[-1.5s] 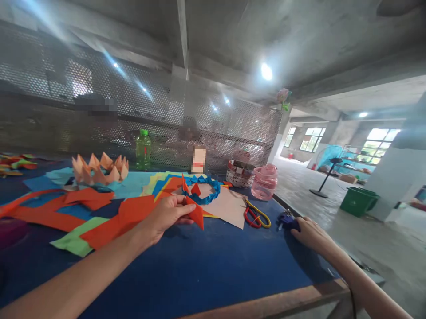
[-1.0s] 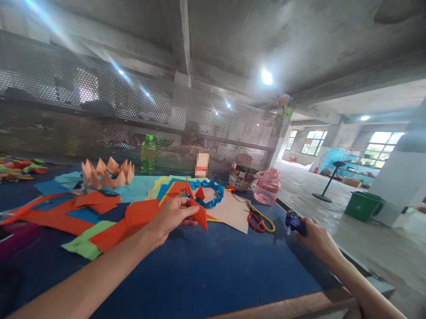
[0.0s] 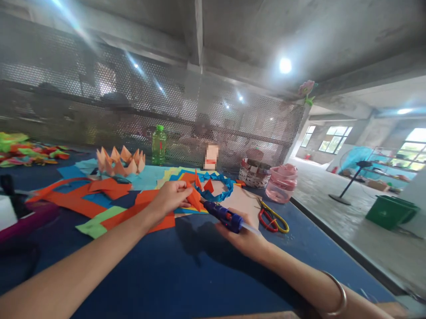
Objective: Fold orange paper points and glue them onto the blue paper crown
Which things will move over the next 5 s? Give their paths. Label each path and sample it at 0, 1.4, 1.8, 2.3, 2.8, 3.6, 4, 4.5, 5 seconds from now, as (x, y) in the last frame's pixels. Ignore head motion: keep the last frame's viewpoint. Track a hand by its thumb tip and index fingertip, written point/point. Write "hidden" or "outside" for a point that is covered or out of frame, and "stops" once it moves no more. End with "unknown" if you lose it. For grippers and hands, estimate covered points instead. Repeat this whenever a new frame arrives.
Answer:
blue hot glue gun: (225, 216) (225, 217) (224, 218) (225, 218) (225, 218) (224, 219) (239, 227) (315, 229) hidden
folded orange paper point: (194, 198) (197, 199) (197, 200) (196, 199) (194, 194) (192, 191) (189, 189) (190, 189) (191, 186)
left hand: (200, 190)/(194, 194) (205, 192)/(198, 197) (205, 193)/(199, 198) (201, 190)/(198, 195) (200, 188)/(198, 191) (198, 185)/(193, 188) (194, 181)/(189, 184) stops
right hand: (218, 224)/(224, 227) (217, 224)/(225, 232) (217, 225)/(226, 232) (219, 225)/(228, 232) (220, 225)/(229, 233) (220, 228)/(230, 235) (240, 237)/(245, 231) (307, 234)/(309, 234) (261, 209)/(256, 197)

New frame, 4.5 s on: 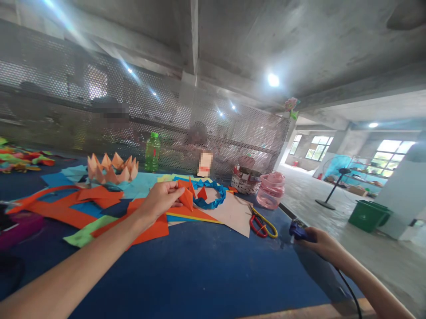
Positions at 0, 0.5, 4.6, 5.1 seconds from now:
blue hot glue gun: (301, 233) hidden (309, 242) (309, 242)
folded orange paper point: (186, 197) (187, 194) (204, 261) (203, 265)
blue paper crown: (208, 195) (208, 195) (224, 216) (221, 219)
left hand: (189, 190)/(188, 192) (190, 188)/(187, 190) (207, 262)/(213, 261) (202, 261)/(218, 245)
right hand: (295, 238)/(297, 238) (253, 216)/(248, 204) (209, 267)/(211, 269) (207, 269)/(211, 269)

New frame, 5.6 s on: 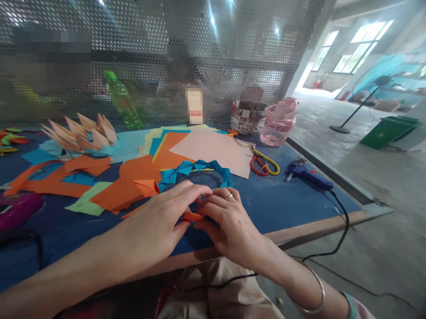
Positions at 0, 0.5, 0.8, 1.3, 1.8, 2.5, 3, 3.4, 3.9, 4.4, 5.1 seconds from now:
folded orange paper point: (192, 215) (191, 217) (191, 218) (189, 220) (193, 220) (205, 190) (194, 129) (189, 143) stops
blue paper crown: (196, 182) (194, 184) (192, 184) (192, 186) (196, 187) (198, 178) (198, 132) (192, 142) stops
small orange paper sheet: (138, 176) (138, 176) (138, 176) (138, 176) (138, 176) (138, 176) (138, 176) (138, 176) (142, 187) (182, 178) (182, 168)
left hand: (187, 213)/(211, 195) (185, 216)/(210, 196) (185, 219)/(212, 200) (185, 221)/(212, 202) (188, 221)/(210, 195) (120, 138)/(122, 128) (132, 150)/(136, 146) (138, 170)/(144, 163) (146, 182)/(134, 179) (186, 167)/(186, 167) (185, 175)/(176, 172)
right hand: (197, 222)/(198, 222) (191, 237)/(200, 223) (190, 232)/(201, 228) (187, 234)/(198, 227) (189, 232)/(198, 227) (201, 207)/(199, 202) (192, 143)/(194, 139) (192, 156)/(195, 141) (194, 177)/(189, 170) (197, 167)/(194, 168) (209, 161)/(204, 149)

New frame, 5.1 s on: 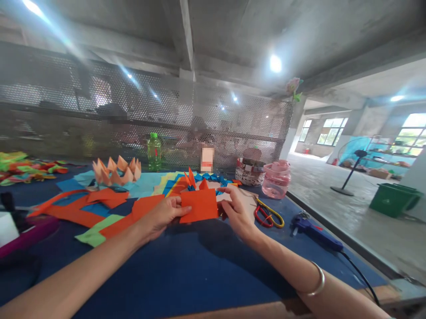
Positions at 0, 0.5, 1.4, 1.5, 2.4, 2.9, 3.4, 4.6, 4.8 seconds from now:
left hand: (200, 211)/(191, 209) (200, 218)/(201, 214) (203, 213)/(203, 208) stops
right hand: (220, 203)/(217, 192) (208, 212)/(212, 214) (210, 209)/(216, 200) (210, 208)/(215, 196) (210, 207)/(213, 214) stops

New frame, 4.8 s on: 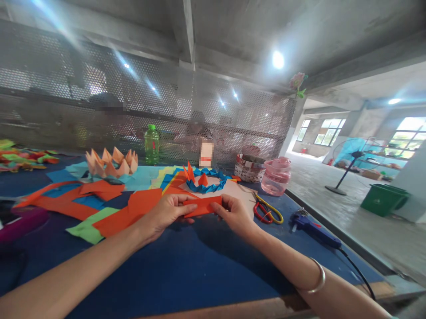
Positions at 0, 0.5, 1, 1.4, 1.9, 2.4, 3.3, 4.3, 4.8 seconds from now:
small orange paper sheet: (202, 206) (202, 207) (202, 207) (202, 207) (202, 207) (203, 207) (202, 207) (199, 202) (195, 199)
left hand: (204, 208)/(202, 205) (203, 209)/(202, 204) (203, 208)/(201, 204) (203, 207)/(202, 203) (203, 206)/(202, 203) (203, 208)/(202, 205) (206, 215)/(204, 206) (202, 211)/(199, 202) (199, 207)/(194, 201)
right hand: (210, 203)/(214, 210) (210, 203)/(213, 210) (209, 203)/(215, 210) (210, 201)/(213, 209) (210, 201)/(214, 209) (206, 211)/(207, 215) (206, 211)/(206, 216) (207, 211)/(210, 214) (210, 203)/(207, 213)

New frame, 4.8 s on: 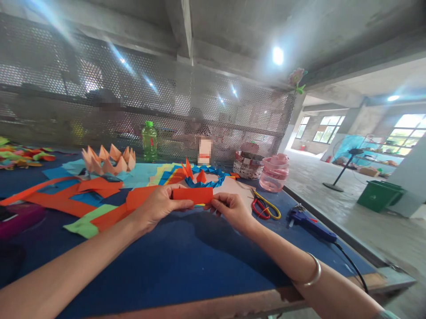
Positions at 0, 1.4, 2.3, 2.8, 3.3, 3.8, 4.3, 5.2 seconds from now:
small orange paper sheet: (193, 196) (204, 202) (203, 199) (201, 196) (200, 196) (200, 194) (197, 193) (196, 200)
left hand: (197, 204)/(192, 197) (198, 210)/(196, 199) (200, 208)/(193, 201) (198, 207)/(191, 200) (194, 203)/(190, 198) (194, 197)/(189, 197) (190, 189)/(189, 188) (195, 195)/(193, 192)
right hand: (208, 200)/(205, 209) (205, 208)/(210, 213) (207, 204)/(210, 211) (209, 200)/(209, 206) (210, 199)/(218, 206) (210, 200)/(218, 207) (219, 199)/(212, 197) (207, 208)/(205, 213)

